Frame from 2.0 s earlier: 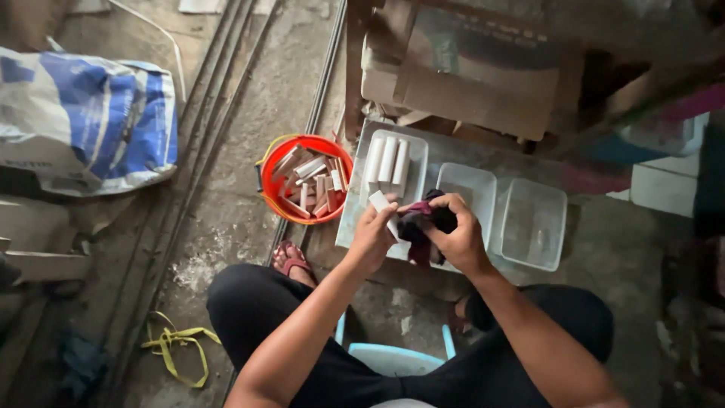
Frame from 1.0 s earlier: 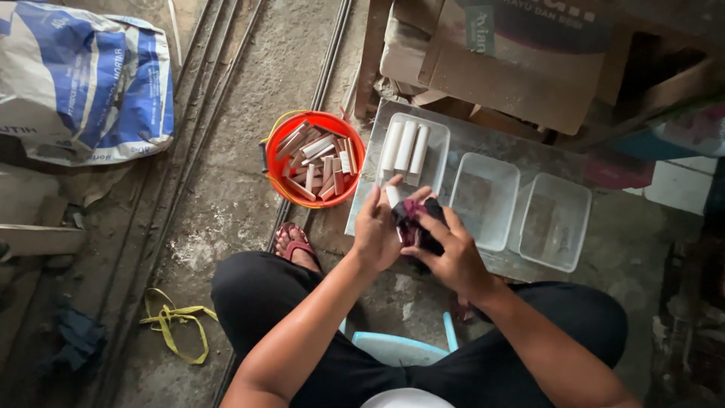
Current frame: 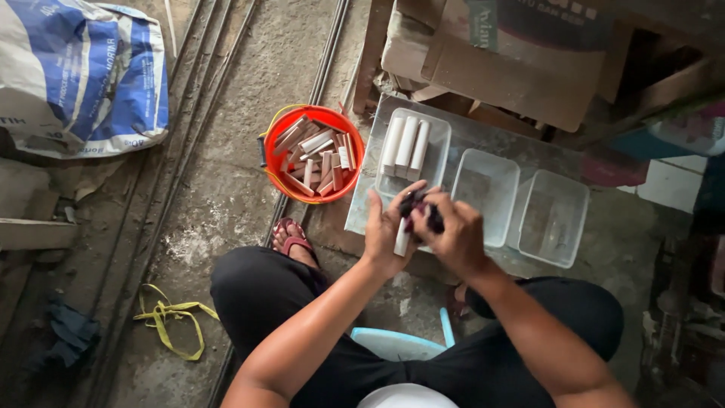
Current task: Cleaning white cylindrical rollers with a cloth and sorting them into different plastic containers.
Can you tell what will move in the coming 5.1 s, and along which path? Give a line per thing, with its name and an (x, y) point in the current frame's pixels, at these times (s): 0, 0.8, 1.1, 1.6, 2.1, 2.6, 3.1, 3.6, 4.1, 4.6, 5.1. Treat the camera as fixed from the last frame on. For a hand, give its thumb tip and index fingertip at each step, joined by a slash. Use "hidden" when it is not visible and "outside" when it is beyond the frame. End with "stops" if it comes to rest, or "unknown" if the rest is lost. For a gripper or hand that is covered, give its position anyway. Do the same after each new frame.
black and maroon cloth: (421, 211) (426, 210) (399, 250) (439, 204) (408, 199) (409, 211) (415, 249) (439, 252) (438, 237) (411, 215) (414, 259)
white roller: (403, 232) (410, 238) (395, 212) (412, 234) (399, 225) (388, 210) (377, 195) (431, 201) (487, 182) (460, 193) (459, 172)
left hand: (367, 192)/(420, 182) (388, 192)/(432, 195) (364, 189)/(409, 180) (405, 201)/(422, 196) (395, 195)/(404, 182) (393, 189)/(406, 180) (371, 176)/(372, 158) (439, 219)/(433, 198) (444, 251)/(439, 214) (417, 216)/(400, 217) (421, 274)/(405, 252)
right hand: (414, 216)/(424, 207) (417, 207)/(429, 202) (389, 252)/(398, 241) (433, 197)/(443, 190) (414, 209)/(422, 191) (403, 225)/(414, 205) (405, 238)/(412, 233) (424, 216)/(425, 222) (467, 196)/(471, 190) (477, 193)/(466, 183) (462, 182)/(476, 150)

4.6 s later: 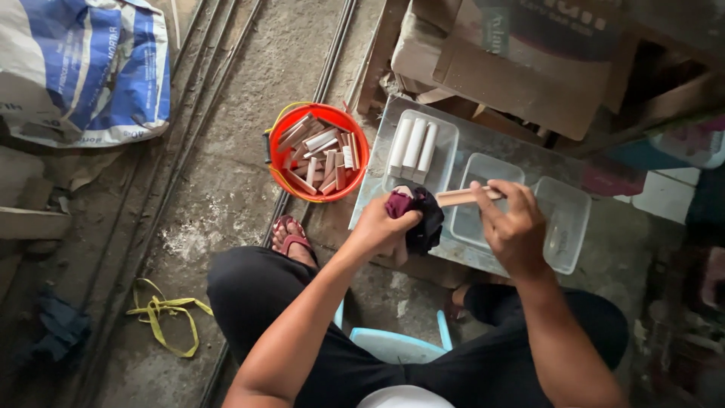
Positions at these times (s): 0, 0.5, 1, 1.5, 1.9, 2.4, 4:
black and maroon cloth: (416, 216) (417, 261) (410, 251) (409, 251) (409, 251) (408, 246) (396, 284)
white roller: (467, 196) (463, 175) (414, 148) (407, 151) (405, 145) stops
left hand: (421, 218)/(404, 218) (424, 276)/(408, 253) (409, 263)/(398, 247) (409, 265)/(397, 246) (408, 264)/(397, 245) (418, 261)/(396, 252) (619, 355)/(613, 343)
right hand: (483, 197)/(473, 187) (467, 185)/(481, 154) (412, 164)/(423, 133) (400, 166)/(416, 137) (400, 173)/(412, 143) (407, 268)/(404, 213) (395, 287)/(382, 267)

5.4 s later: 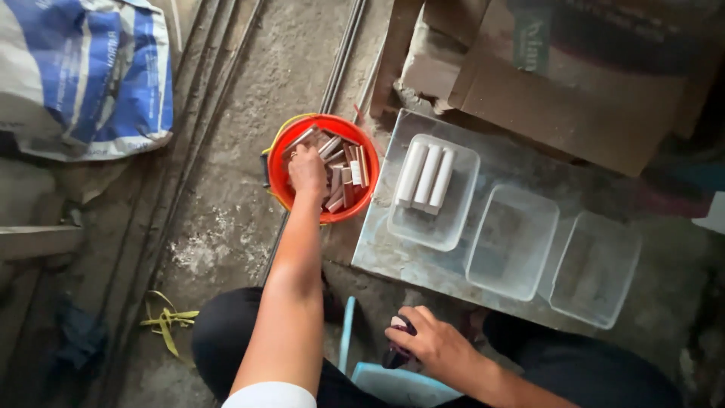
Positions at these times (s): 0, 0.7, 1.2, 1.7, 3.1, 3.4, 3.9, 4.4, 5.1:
black and maroon cloth: (399, 340) (397, 331) (435, 300) (499, 257) (446, 249) (414, 295) (405, 307) (432, 259) (445, 256)
white roller: hidden hidden (369, 190) (425, 255) (423, 269) (412, 242) (402, 242) (413, 272) (419, 271)
left hand: (312, 160)/(312, 156) (304, 152)/(306, 155) (351, 170)/(381, 206) (416, 232)/(462, 230) (403, 221)/(445, 221) (375, 220)/(429, 209) (360, 218)/(423, 208) (372, 227)/(432, 217) (379, 227)/(440, 226)
right hand: (404, 351)/(389, 333) (407, 338)/(385, 324) (456, 316)/(441, 262) (538, 246)/(535, 209) (439, 254)/(450, 223) (399, 305)/(411, 263) (394, 323)/(399, 283) (425, 274)/(431, 237) (425, 277)/(443, 230)

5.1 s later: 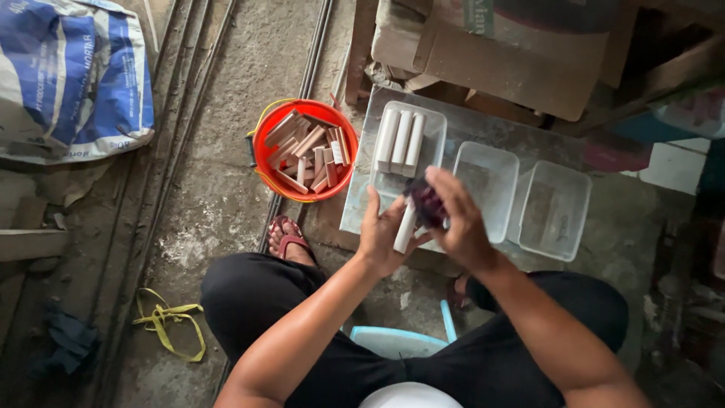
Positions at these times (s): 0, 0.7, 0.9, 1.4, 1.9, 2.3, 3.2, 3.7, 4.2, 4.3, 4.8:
black and maroon cloth: (427, 204) (399, 238) (424, 203) (424, 208) (422, 210) (406, 224) (430, 207) (408, 257) (423, 272) (423, 270) (430, 248)
white roller: (406, 226) (401, 205) (404, 231) (404, 231) (404, 232) (399, 234) (404, 233) (386, 204) (407, 214) (409, 219) (436, 202)
left hand: (366, 188)/(420, 185) (359, 185)/(413, 183) (370, 189)/(421, 195) (371, 183)/(424, 188) (370, 185)/(422, 187) (378, 183)/(421, 182) (405, 193)/(420, 180) (381, 183)/(392, 171) (400, 187)/(407, 173) (406, 191)/(414, 178) (431, 209)/(433, 196)
right hand: (411, 225)/(423, 180) (389, 254)/(396, 210) (410, 217)/(420, 179) (415, 217)/(422, 180) (411, 219)/(419, 183) (411, 231)/(408, 197) (425, 211)/(434, 177) (392, 270)/(393, 233) (419, 221)/(406, 219) (417, 215)/(403, 218) (424, 212)/(420, 215)

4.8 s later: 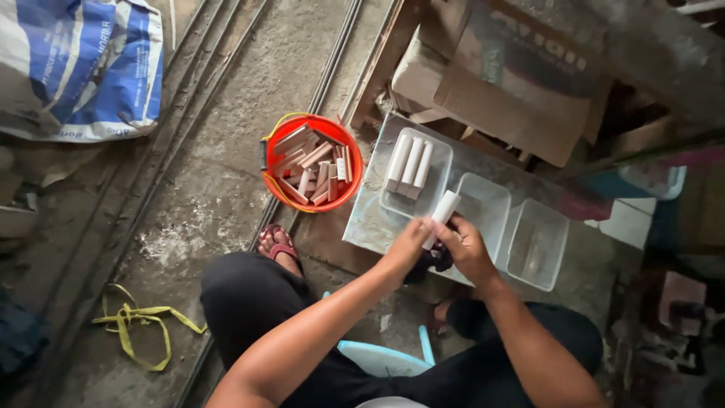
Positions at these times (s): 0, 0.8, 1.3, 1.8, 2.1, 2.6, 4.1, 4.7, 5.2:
black and maroon cloth: (431, 261) (451, 267) (450, 266) (434, 253) (437, 270) (408, 298) (472, 230) (463, 214) (446, 212)
white roller: (441, 219) (434, 165) (427, 164) stops
white roller: hidden hidden hidden hidden hidden hidden (405, 183) (428, 232) (415, 233)
left hand: (434, 225)/(433, 215) (448, 296)/(445, 265) (445, 292)/(444, 260) (437, 228)/(448, 212) (385, 177)/(393, 181) (321, 162)/(316, 157) (406, 192)/(412, 155) (431, 229)/(440, 204) (379, 201)/(424, 194)
right hand: (431, 225)/(426, 228) (434, 168)/(449, 147) (427, 165)/(445, 146) (413, 271)/(422, 219) (420, 280)/(414, 257) (405, 307)/(389, 293) (467, 220)/(481, 202) (452, 204)/(465, 187) (434, 215)/(444, 193)

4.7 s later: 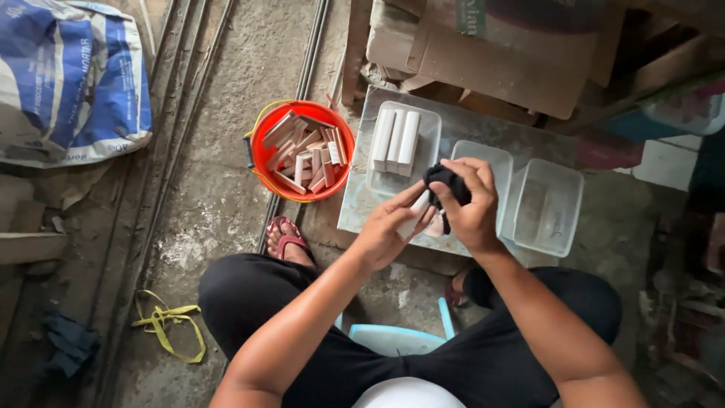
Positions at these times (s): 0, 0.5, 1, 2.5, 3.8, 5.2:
black and maroon cloth: (446, 193) (429, 192) (395, 233) (422, 199) (415, 236) (427, 250)
white roller: (415, 214) (402, 217) (405, 207) (394, 218) (407, 205) (407, 133)
left hand: (416, 211)/(426, 183) (358, 190)/(408, 174) (348, 193)/(402, 175) (352, 190)/(408, 180) (368, 183)/(414, 173) (409, 237)/(411, 234)
right hand: (433, 183)/(445, 163) (416, 197)/(424, 172) (390, 234)/(395, 217) (412, 209)/(419, 196) (414, 200)/(406, 198) (411, 131)/(421, 106)

